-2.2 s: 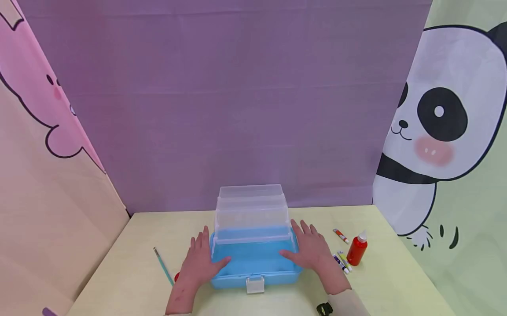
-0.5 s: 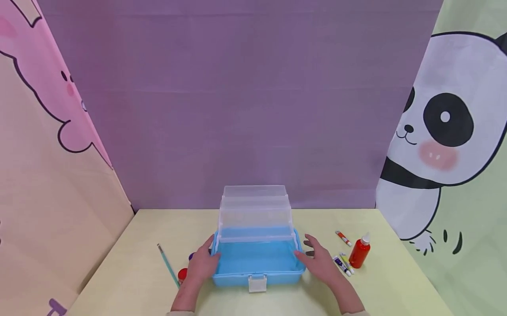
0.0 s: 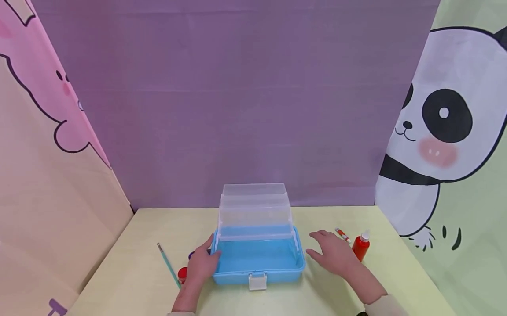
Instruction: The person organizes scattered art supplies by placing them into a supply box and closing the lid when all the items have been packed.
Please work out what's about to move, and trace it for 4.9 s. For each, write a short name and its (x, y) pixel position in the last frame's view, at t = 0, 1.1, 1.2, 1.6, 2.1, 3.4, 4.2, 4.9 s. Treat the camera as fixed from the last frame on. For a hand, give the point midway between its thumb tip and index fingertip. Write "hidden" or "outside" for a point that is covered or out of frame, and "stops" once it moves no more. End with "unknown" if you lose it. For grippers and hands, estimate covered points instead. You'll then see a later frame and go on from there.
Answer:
red paint bottle: (361, 247) (363, 245) (364, 245) (363, 249) (353, 243) (287, 225) (260, 235) (256, 242)
right hand: (301, 241) (341, 244) (342, 245) (346, 244) (350, 240) (282, 227) (255, 236) (253, 243)

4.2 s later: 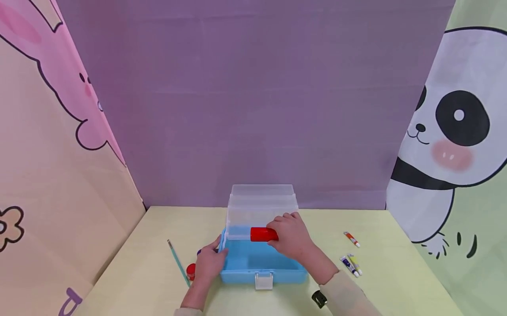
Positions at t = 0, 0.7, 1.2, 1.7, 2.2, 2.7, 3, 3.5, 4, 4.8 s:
red paint bottle: (266, 234) (263, 242) (262, 241) (264, 264) stops
right hand: (261, 236) (259, 242) (258, 242) (271, 227) (288, 228) (301, 227) (310, 226) (325, 223) (342, 227) (347, 235)

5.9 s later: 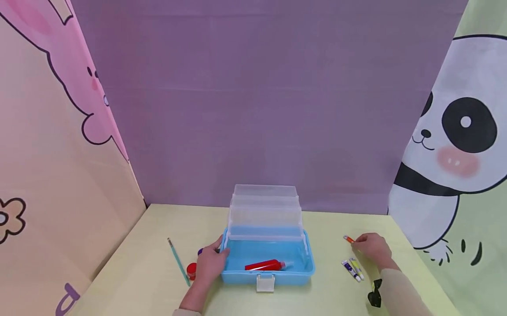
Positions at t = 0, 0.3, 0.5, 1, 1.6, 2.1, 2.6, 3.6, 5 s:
orange paint tube: (351, 241) (348, 240) (346, 238) (339, 234) (330, 229) (317, 226) (307, 223) (288, 220) (287, 230)
right hand: (345, 243) (344, 243) (341, 241) (333, 237) (324, 231) (313, 228) (302, 225) (284, 223) (288, 222)

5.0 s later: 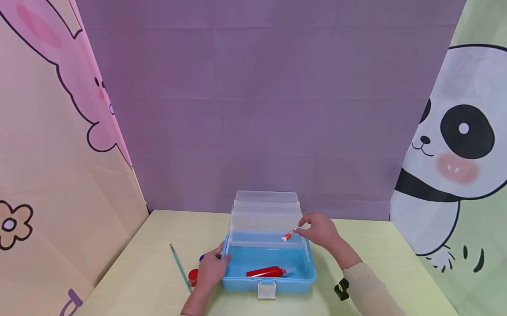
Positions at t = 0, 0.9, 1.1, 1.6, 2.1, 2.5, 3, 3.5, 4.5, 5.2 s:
yellow paint tube: (358, 273) (358, 273) (358, 273) (358, 273) (358, 273) (358, 273) (357, 273) (354, 270) (336, 252) (319, 240)
right hand: (289, 228) (311, 232) (319, 237) (341, 253) (349, 265) (353, 278) (354, 278) (351, 274) (334, 255) (317, 242)

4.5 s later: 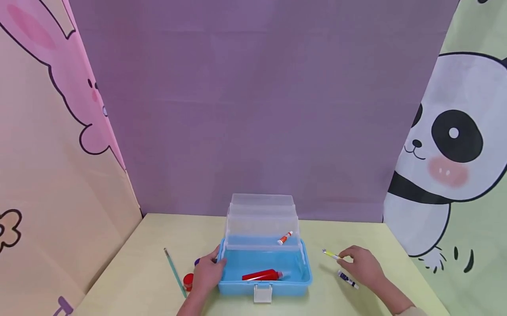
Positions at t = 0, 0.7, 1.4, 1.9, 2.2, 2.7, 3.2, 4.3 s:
yellow paint tube: (331, 255) (314, 242) (294, 230) (277, 223) (274, 223) (269, 240) stops
right hand: (329, 257) (313, 245) (293, 232) (278, 227) (274, 227) (275, 222) (289, 223) (332, 248)

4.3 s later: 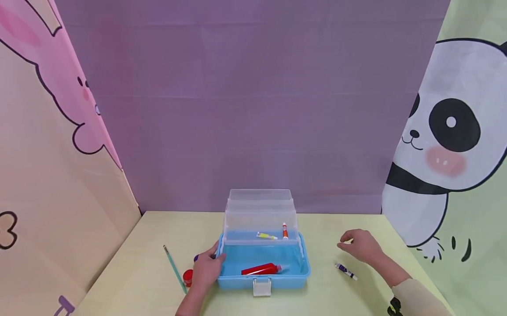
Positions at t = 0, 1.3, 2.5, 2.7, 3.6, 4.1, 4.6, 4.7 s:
purple paint tube: (345, 270) (343, 269) (332, 257) (327, 249) (287, 224) (274, 219) (268, 217) (268, 218)
right hand: (330, 242) (341, 271) (329, 258) (324, 252) (286, 227) (273, 222) (267, 220) (267, 220)

